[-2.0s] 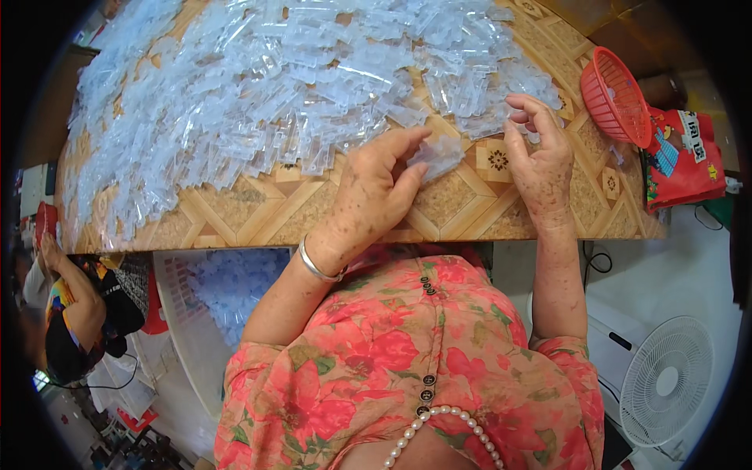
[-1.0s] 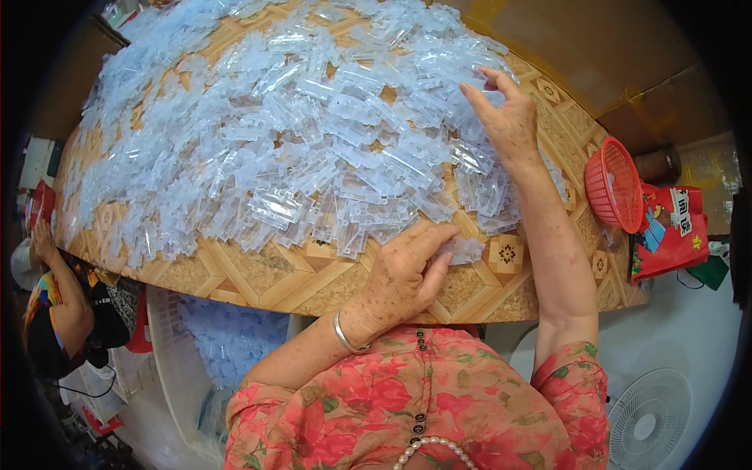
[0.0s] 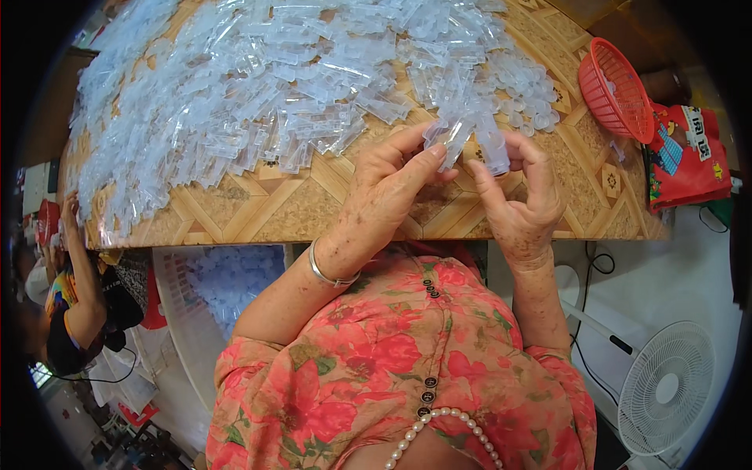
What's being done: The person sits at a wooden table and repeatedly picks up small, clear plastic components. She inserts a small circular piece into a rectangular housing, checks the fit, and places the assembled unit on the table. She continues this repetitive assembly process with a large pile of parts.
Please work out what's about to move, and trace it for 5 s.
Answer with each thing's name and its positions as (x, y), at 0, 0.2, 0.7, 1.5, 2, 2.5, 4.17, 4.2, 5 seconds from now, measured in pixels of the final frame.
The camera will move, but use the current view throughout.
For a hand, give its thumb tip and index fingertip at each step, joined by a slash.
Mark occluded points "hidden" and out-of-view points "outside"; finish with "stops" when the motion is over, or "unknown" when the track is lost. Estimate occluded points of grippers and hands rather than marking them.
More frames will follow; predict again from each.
clear plastic housing half with round hole: (449, 139) (460, 145) (455, 144) (460, 143) (468, 149) (470, 150) (471, 161) (471, 162) (456, 172)
clear plastic housing back half: (491, 146) (473, 145) (460, 147) (464, 145) (472, 151) (473, 152) (472, 164) (472, 164) (456, 175)
left hand: (439, 147)/(451, 128) (441, 149)/(458, 136) (425, 138)/(450, 118) (441, 158)/(451, 111) (451, 161)/(462, 112) (450, 165)/(465, 117) (451, 185)/(468, 134) (450, 184)/(467, 135) (443, 194)/(451, 147)
right hand: (472, 163)/(500, 132) (460, 182)/(484, 141) (453, 182)/(475, 143) (438, 183)/(482, 101) (443, 185)/(482, 106) (444, 183)/(482, 112) (457, 191)/(482, 113) (458, 191)/(482, 113) (452, 193)/(465, 143)

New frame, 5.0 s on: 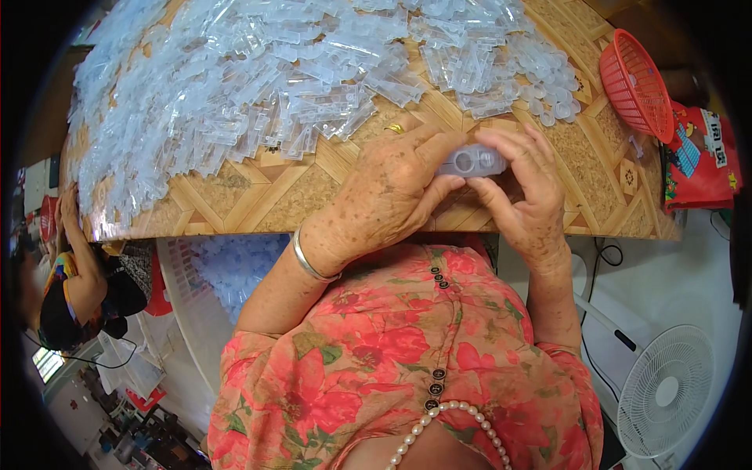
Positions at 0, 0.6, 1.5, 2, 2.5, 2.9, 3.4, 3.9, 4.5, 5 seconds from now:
clear plastic housing half with round hole: (472, 161) (458, 162) (458, 161) (452, 161) (455, 160) (460, 159) (461, 161) (459, 156) (472, 166) (477, 171)
clear plastic housing back half: (472, 164) (458, 164) (458, 164) (452, 165) (455, 163) (460, 162) (461, 164) (460, 160) (473, 170) (477, 173)
small round clear plastic disc: hidden hidden hidden hidden (524, 172) (458, 156) (457, 157) (459, 153) hidden hidden
left hand: (458, 184)/(468, 134) (440, 173)/(449, 143) (438, 180)/(443, 126) (430, 177)/(440, 130) (435, 176)/(447, 134) (440, 178)/(450, 137) (445, 175)/(452, 140) (448, 170)/(446, 123) (456, 162)/(475, 149) (466, 177)/(483, 149)
right hand: (467, 183)/(482, 131) (459, 183)/(472, 145) (535, 155)/(528, 144) (505, 185)/(501, 174) (523, 185)/(527, 167) (476, 176)/(484, 150) (461, 174)/(466, 149) (477, 156)/(483, 138) (465, 159)/(472, 157) (462, 167)/(475, 164)

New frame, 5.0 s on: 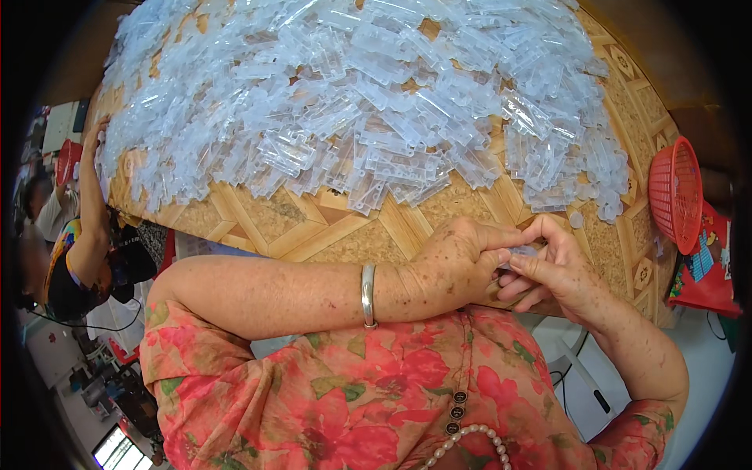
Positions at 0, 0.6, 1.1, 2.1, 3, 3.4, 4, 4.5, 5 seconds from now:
clear plastic housing half with round hole: (519, 254) (441, 260) hidden hidden hidden hidden hidden hidden hidden
clear plastic housing back half: (519, 256) (441, 264) hidden hidden hidden hidden hidden hidden hidden
clear plastic housing back half: hidden hidden (535, 195) (518, 228) (527, 229) stops
clear plastic housing half with round hole: hidden hidden hidden (480, 173) (472, 198) (479, 199) (484, 236) (485, 232) (489, 217)
left hand: (510, 259)/(530, 234) (414, 263)/(439, 235) (294, 280)/(294, 252) (447, 183)/(484, 159) (462, 223)/(468, 167) (466, 208)/(483, 159) (457, 209)/(493, 194) (470, 227)/(514, 205) (466, 230)/(498, 179)
right hand: (509, 250)/(518, 242) (505, 259)/(513, 226) (533, 220)/(552, 199) (513, 255)/(545, 218) (522, 250)/(553, 214) (518, 251)/(547, 222) (523, 250)/(550, 220) (537, 248)/(559, 216) (542, 249)/(564, 216)

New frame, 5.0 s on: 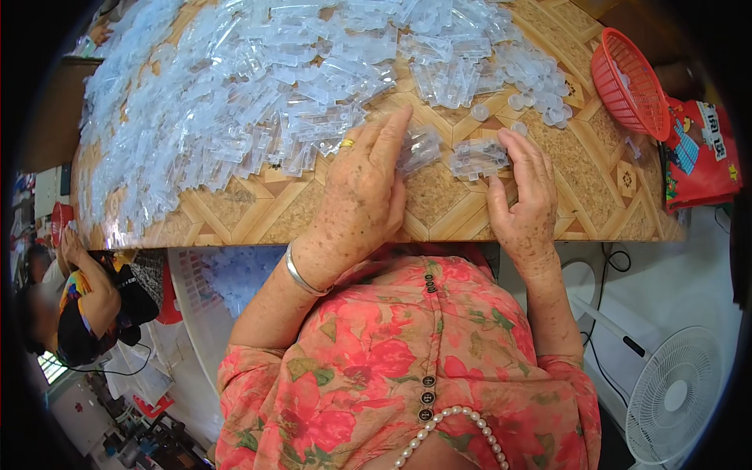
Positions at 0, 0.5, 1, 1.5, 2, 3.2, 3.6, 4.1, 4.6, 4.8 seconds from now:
clear plastic housing back half: (478, 157) (469, 159) (480, 166) (469, 173) (464, 174) (467, 175) (454, 175) (454, 177) (457, 171) (453, 182)
clear plastic housing half with round hole: (417, 149) (415, 144) (417, 147) (435, 160) (447, 165) (441, 167) (448, 172) (449, 174) (454, 168) (452, 178)
left hand: (403, 172)/(408, 108) (399, 165)/(401, 113) (404, 170)/(401, 131) (426, 180)/(415, 160) (471, 209)/(442, 159) (432, 160)/(444, 123) (441, 169)/(457, 133) (433, 173)/(453, 137) (454, 201)/(449, 129) (441, 199)/(450, 152)
right hand: (497, 177)/(503, 132) (483, 181)/(488, 140) (471, 188)/(495, 132) (453, 199)/(476, 126) (454, 205)/(456, 123) (444, 210)/(463, 126) (442, 204)/(455, 128) (437, 206)/(457, 130) (443, 198)/(463, 134) (464, 198)/(467, 156)

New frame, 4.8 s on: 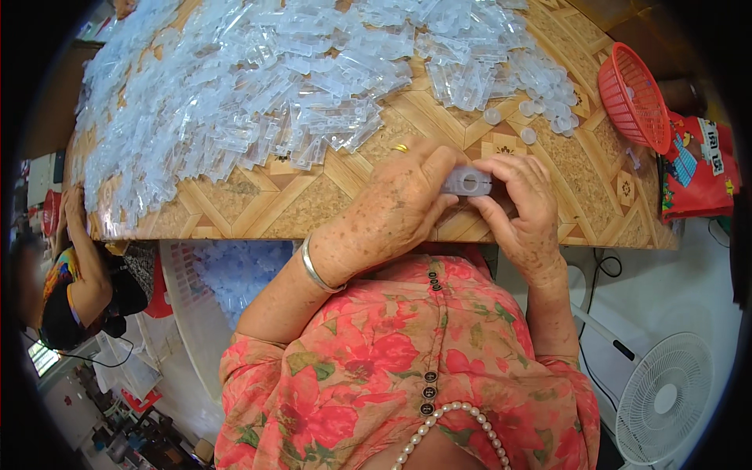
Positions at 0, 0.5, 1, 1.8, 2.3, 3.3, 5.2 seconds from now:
clear plastic housing back half: (463, 183) (457, 174) (455, 173) (475, 165) (480, 173) stops
clear plastic housing half with round hole: (463, 180) (457, 171) (456, 168) (468, 158) (473, 167) stops
left hand: (450, 200)/(463, 153) (443, 187)/(443, 153) (442, 191)/(441, 149) (467, 178)/(469, 135) (459, 169)/(471, 129) (465, 172)/(478, 132) (480, 195)/(462, 158)
right hand: (472, 200)/(480, 158) (471, 188)/(475, 156) (471, 185)/(474, 146) (450, 195)/(498, 129) (449, 197)/(496, 132) (449, 197)/(495, 134) (441, 200)/(497, 129)

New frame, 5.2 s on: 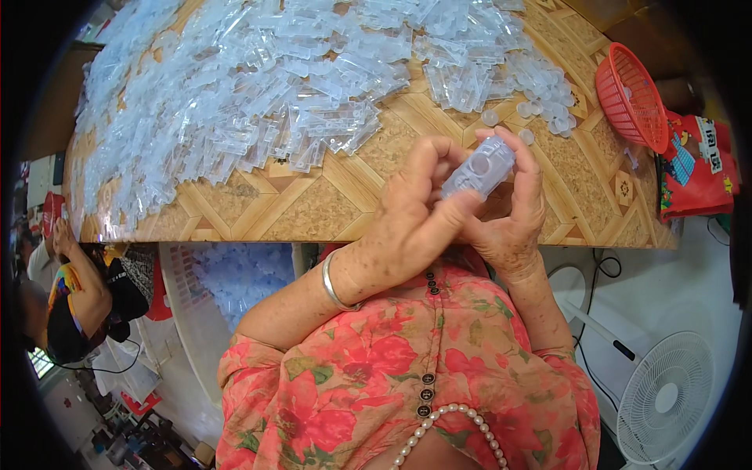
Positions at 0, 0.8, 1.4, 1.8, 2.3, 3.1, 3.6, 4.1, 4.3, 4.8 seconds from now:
clear plastic housing back half: (479, 173) (477, 208) (479, 186) (463, 180) (455, 180) stops
clear plastic housing half with round hole: (477, 169) (474, 205) (478, 183) (463, 177) (455, 176) stops
small round clear plastic disc: (525, 136) (525, 136) (525, 136) (525, 136) (525, 136) (464, 176) (460, 172) (466, 175) (466, 173) hidden
left hand: (479, 196)/(461, 160) (472, 223)/(482, 158) (477, 220)/(490, 143) (453, 199)/(473, 153) (440, 187)/(455, 159) (447, 189)/(454, 151) (451, 188)/(454, 159) (444, 188)/(442, 136) (457, 193)/(447, 143) (458, 178)/(467, 159)
right hand: (440, 202)/(495, 131) (439, 233)/(483, 159) (436, 204)/(492, 138) (459, 205)/(481, 151) (462, 193)/(476, 160) (483, 189)/(487, 166) (467, 186)/(469, 162) (480, 181)/(486, 140) (483, 173)/(481, 146) (462, 170)/(452, 169)

